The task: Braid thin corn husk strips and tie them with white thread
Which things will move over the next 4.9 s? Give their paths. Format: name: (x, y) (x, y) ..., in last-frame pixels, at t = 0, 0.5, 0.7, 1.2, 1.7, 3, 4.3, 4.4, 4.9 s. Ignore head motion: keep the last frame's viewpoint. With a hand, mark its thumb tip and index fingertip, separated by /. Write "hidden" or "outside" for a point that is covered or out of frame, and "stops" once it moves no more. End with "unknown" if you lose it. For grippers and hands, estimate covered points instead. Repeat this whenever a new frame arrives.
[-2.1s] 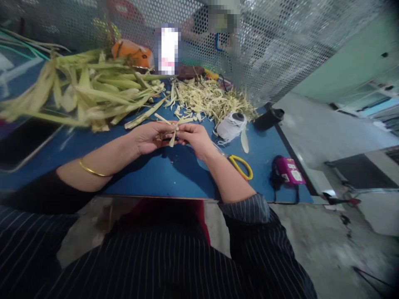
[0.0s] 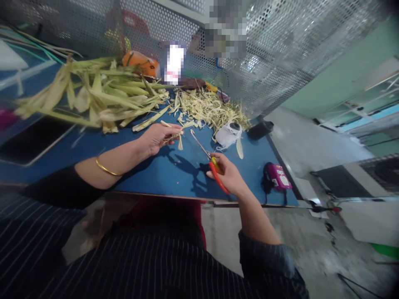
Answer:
red and yellow handled scissors: (211, 162) (202, 159) (203, 159) (203, 160) (202, 162) (206, 161) (209, 169) (208, 168) (205, 163)
small braided corn husk piece: (175, 135) (176, 137) (177, 137) (177, 137) (177, 139) (182, 143) (180, 128) stops
left hand: (184, 132)/(182, 130) (185, 136)/(183, 135) (186, 136)/(183, 135) (186, 136)/(183, 135) (186, 138)/(183, 136) (187, 142)/(188, 144) (183, 129)/(181, 123) stops
right hand: (205, 173)/(209, 157) (197, 167)/(199, 155) (198, 167)/(199, 155) (197, 167)/(198, 157) (198, 168)/(198, 161) (200, 169)/(202, 155) (204, 178)/(201, 168) (201, 177)/(199, 168) (198, 169)/(199, 160)

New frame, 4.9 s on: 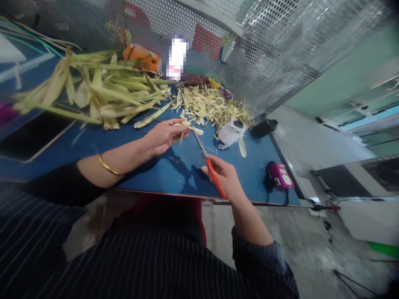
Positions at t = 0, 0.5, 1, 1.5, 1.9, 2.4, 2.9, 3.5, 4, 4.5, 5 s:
small braided corn husk piece: (184, 127) (185, 128) (186, 126) (186, 128) (187, 128) (187, 129) (185, 129) (190, 133) (187, 128) (194, 133) (194, 133)
left hand: (188, 128)/(184, 122) (188, 129)/(185, 123) (189, 128)/(185, 122) (190, 130)/(186, 126) (188, 131)/(186, 126) (188, 132)/(186, 127) (190, 129)/(186, 127) (193, 132)/(190, 129) (193, 133)/(189, 135) (196, 131)/(194, 140) (192, 121)/(194, 138)
right hand: (201, 167)/(201, 158) (201, 168)/(201, 160) (201, 172)/(205, 158) (196, 168)/(200, 156) (195, 167)/(196, 156) (196, 167)/(197, 158) (206, 166)/(211, 154) (200, 142)/(202, 135) (191, 129)/(192, 130) (197, 130)/(198, 134) (200, 128)/(202, 132)

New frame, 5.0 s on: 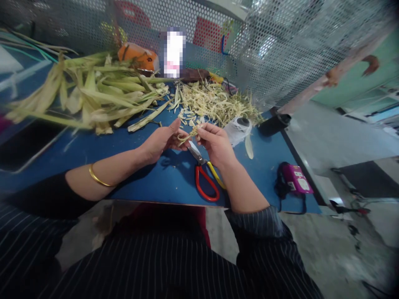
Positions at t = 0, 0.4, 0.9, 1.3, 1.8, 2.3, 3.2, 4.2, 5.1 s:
small braided corn husk piece: (190, 135) (192, 131) (192, 132) (188, 136) (182, 130) (183, 129) (182, 130) (186, 136) (186, 137)
left hand: (186, 122)/(190, 140) (191, 132)/(182, 139) (185, 127)/(186, 137) (192, 140)/(188, 144) (189, 133)/(182, 133) (189, 134)/(183, 134) (189, 134)/(179, 139) (185, 144)/(178, 151) (190, 140)/(187, 148)
right hand: (196, 129)/(199, 134) (197, 126)/(200, 132) (198, 128)/(198, 127) (191, 131)/(191, 131) (178, 143)/(187, 149) (180, 140)/(183, 146) (192, 138)/(192, 142) (187, 135)/(192, 141) (192, 131)/(191, 135)

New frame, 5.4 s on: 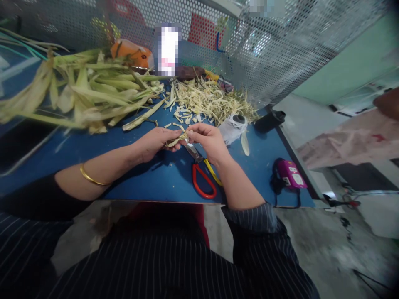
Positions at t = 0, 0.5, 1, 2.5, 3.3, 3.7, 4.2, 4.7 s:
red and yellow handled scissors: (201, 165) (201, 165) (201, 165) (199, 162) (196, 130) (174, 141) (186, 127) (197, 123)
small braided corn husk piece: (180, 137) (182, 136) (181, 139) (132, 94) hidden hidden hidden hidden
long wide corn husk leaf: (143, 117) (143, 117) (143, 117) (143, 117) (143, 117) (143, 117) (146, 114) (152, 112)
left hand: (185, 133)/(185, 144) (185, 136)/(184, 143) (182, 124)/(181, 140) (138, 97)/(142, 100) unknown
right hand: (187, 132)/(188, 133) (199, 117)/(189, 128) (186, 135)/(190, 138) (213, 180)/(210, 159) (196, 135)/(198, 126) (187, 145)/(186, 132) (193, 136)/(194, 124) (204, 132)/(204, 124)

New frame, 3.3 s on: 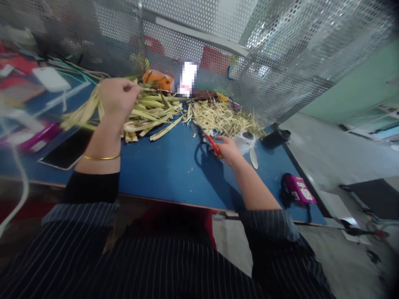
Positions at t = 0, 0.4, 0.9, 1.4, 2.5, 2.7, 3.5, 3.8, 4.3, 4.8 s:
red and yellow handled scissors: (212, 144) (194, 151) (205, 141) (213, 138) (205, 139) stops
long wide corn husk leaf: (166, 130) (166, 130) (168, 128) (172, 126) (197, 146) (198, 146) (168, 115) hidden hidden hidden
bunch of thin corn husk strips: hidden hidden hidden hidden hidden hidden hidden (192, 129) (178, 145) (174, 135)
right hand: (210, 148)/(212, 139) (203, 155)/(202, 145) (208, 149)/(209, 138) (217, 145)/(216, 138) (202, 145)/(204, 147) (202, 145)/(203, 146) (201, 123)/(202, 126) (194, 130)/(194, 135) (187, 154)/(190, 161) (190, 113)/(193, 117)

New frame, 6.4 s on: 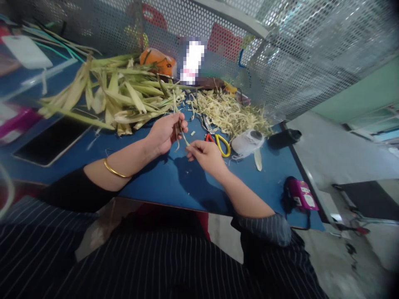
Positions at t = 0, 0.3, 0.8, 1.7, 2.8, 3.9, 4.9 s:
bunch of thin corn husk strips: (179, 130) (175, 133) (172, 130) (175, 137) (176, 135) (172, 133) (192, 133)
left hand: (182, 115)/(183, 118) (177, 110)/(177, 116) (176, 115)/(179, 119) (181, 125)/(187, 127) (181, 123)/(180, 128) (176, 118)/(178, 124) (203, 136)/(194, 139)
right hand: (186, 144)/(187, 151) (181, 152)/(179, 159) (194, 115)/(191, 117) (208, 130)/(205, 131) (181, 164)/(177, 162) (197, 93)/(198, 95) (202, 144)/(201, 148)

